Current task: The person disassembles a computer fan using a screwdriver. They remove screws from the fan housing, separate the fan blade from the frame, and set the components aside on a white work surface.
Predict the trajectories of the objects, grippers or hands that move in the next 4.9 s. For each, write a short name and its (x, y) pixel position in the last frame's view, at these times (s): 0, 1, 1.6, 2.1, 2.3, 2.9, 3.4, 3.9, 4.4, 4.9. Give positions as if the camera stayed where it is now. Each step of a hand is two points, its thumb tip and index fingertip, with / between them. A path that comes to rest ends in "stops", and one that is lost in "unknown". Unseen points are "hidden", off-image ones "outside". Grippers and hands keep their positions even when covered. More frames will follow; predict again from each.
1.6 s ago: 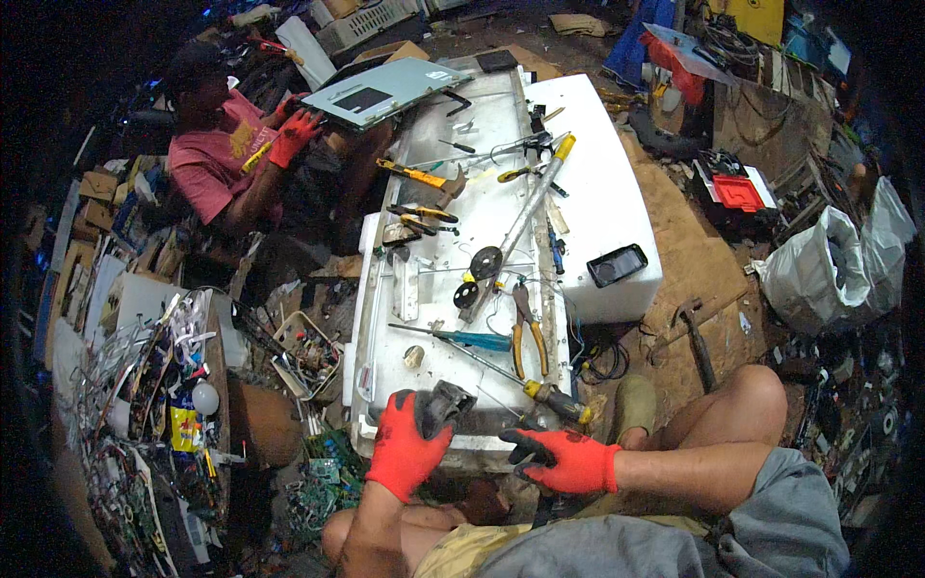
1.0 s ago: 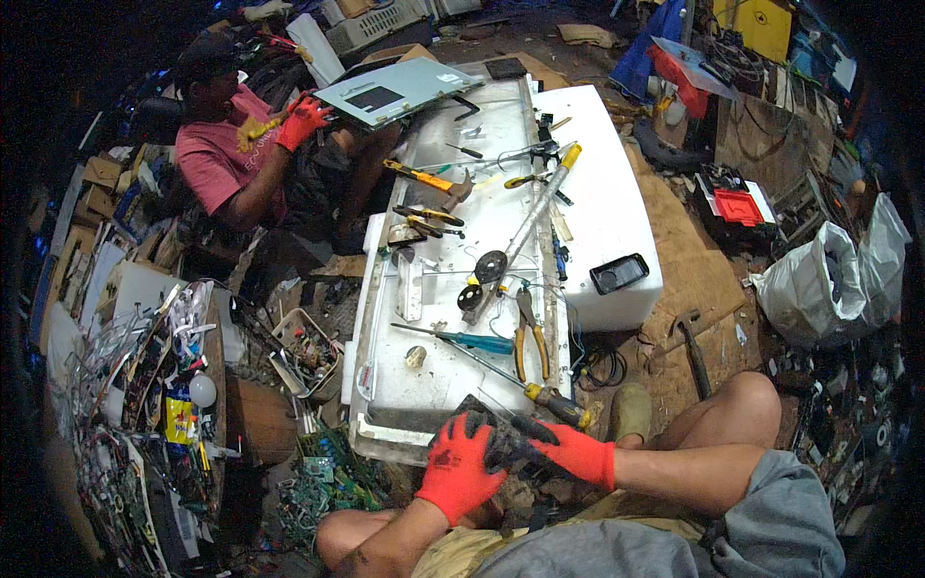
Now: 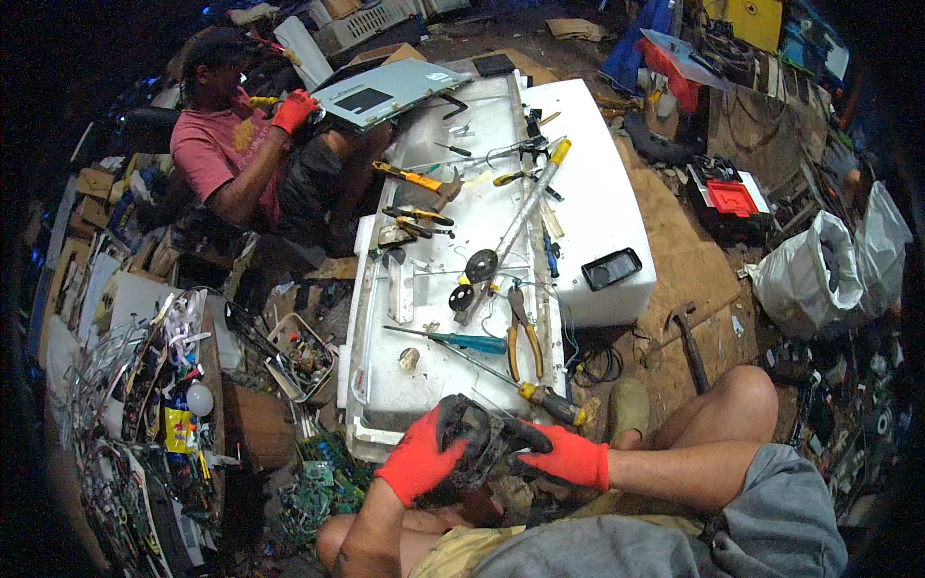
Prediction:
left hand: (474, 450)/(455, 407) (467, 439)/(450, 412) (486, 452)/(467, 413) (428, 430)/(420, 392) (433, 436)/(432, 407) (443, 432)/(439, 406) (447, 432)/(442, 407) (445, 433)/(440, 407) (437, 436)/(435, 407) (445, 438)/(439, 408)
right hand: (516, 460)/(508, 428) (515, 463)/(510, 415) (514, 439)/(502, 428) (534, 468)/(512, 433) (535, 471)/(513, 432) (539, 481)/(521, 443) (538, 475)/(511, 439) (543, 479)/(517, 445) (538, 484)/(516, 443) (542, 495)/(519, 444)

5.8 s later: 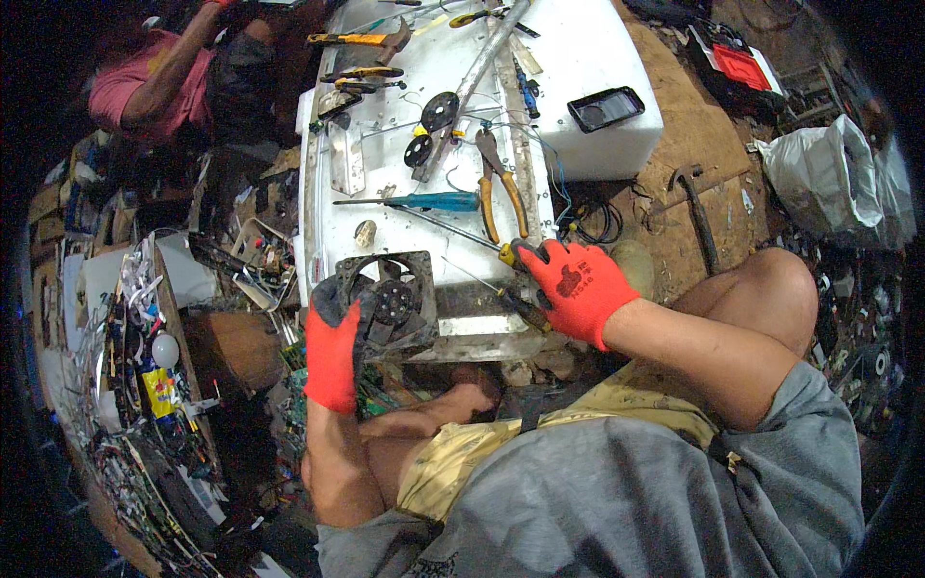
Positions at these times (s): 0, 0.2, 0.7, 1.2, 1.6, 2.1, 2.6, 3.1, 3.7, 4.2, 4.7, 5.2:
thin dark-handled screwdriver: (506, 298) (504, 295) (493, 301) (479, 317) (466, 312) (454, 308) (441, 308) (445, 308) (453, 320) (439, 327) (443, 323) (468, 318)
left hand: (356, 301)/(346, 282) (360, 299)/(346, 275) (369, 310)/(345, 265) (372, 315)/(341, 261) (370, 320)/(345, 266) (374, 320)/(352, 266) (372, 316)/(350, 265) (368, 312)/(347, 271) (368, 319)/(349, 269) (373, 316)/(350, 267) (375, 311)/(354, 263) (378, 309)/(356, 265)
right hand: (546, 298)/(527, 251) (535, 313)/(512, 266) (533, 343)/(507, 305) (520, 364)/(497, 307) (506, 357)/(481, 306) (493, 351)/(472, 309) (483, 348)/(464, 324) (484, 341)/(465, 298) (500, 358)/(467, 310) (477, 374)/(458, 342) (475, 372)/(473, 348) (512, 349)/(491, 307)

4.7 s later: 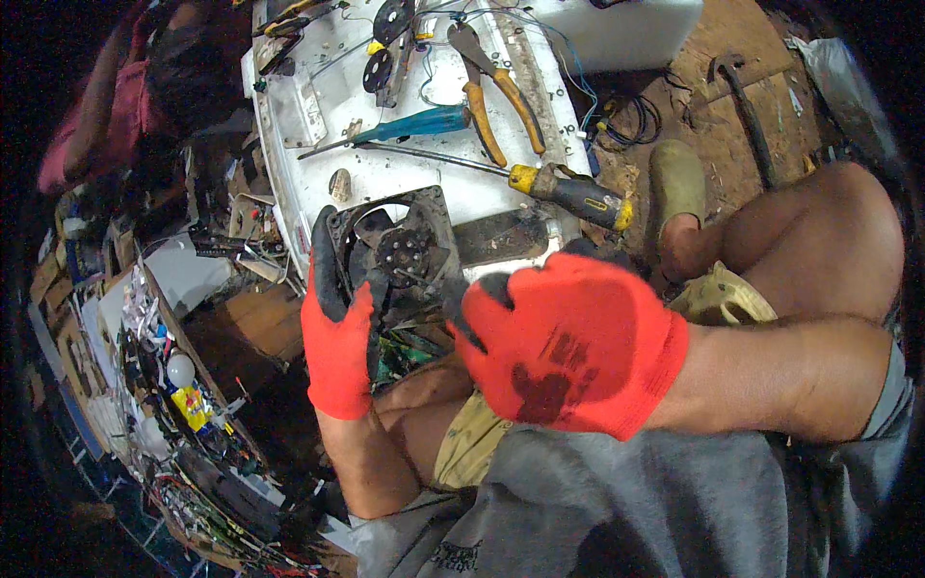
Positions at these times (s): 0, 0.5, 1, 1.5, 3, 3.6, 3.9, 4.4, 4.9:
thin dark-handled screwdriver: (444, 292) (479, 274) (466, 278) (478, 261) (488, 240) (473, 252) (484, 251) (489, 259) (476, 281)
left hand: (365, 283)/(328, 229) (366, 280)/(333, 230) (358, 278)/(330, 239) (360, 285)/(328, 235) (364, 288)/(328, 234) (364, 290)/(331, 239) (366, 281)/(330, 230) (370, 292)/(332, 232) (369, 309)/(330, 238)
right hand: (490, 364)/(482, 332) (538, 320)/(503, 266) (532, 336)/(488, 281) (516, 290)/(495, 266) (527, 277)/(500, 228) (539, 301)/(501, 258) (521, 280)/(515, 257) (517, 286)/(495, 238) (530, 314)/(500, 273)

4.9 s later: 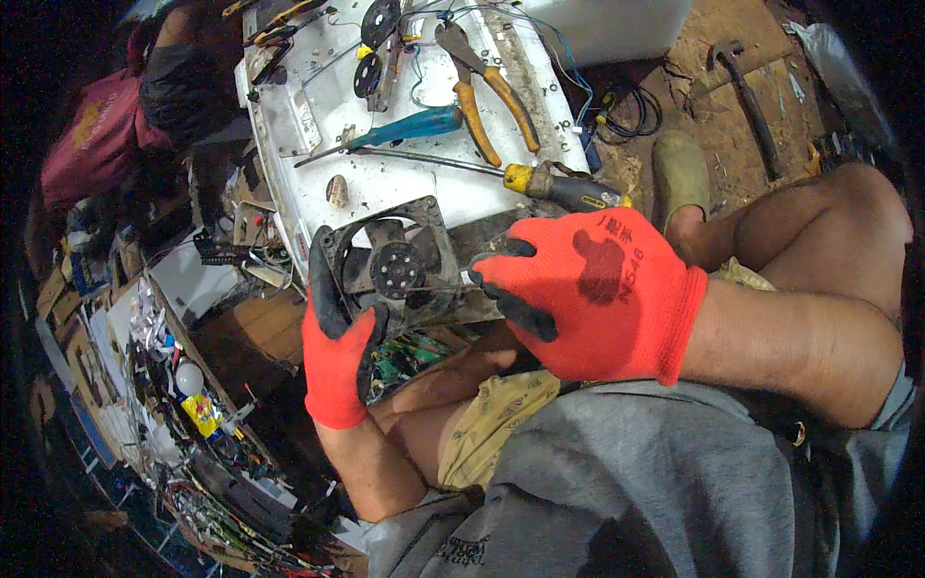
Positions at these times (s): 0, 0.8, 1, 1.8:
right hand: (527, 318)/(495, 277) (539, 315)/(516, 268) (538, 319)/(516, 273) (536, 328)/(500, 283)

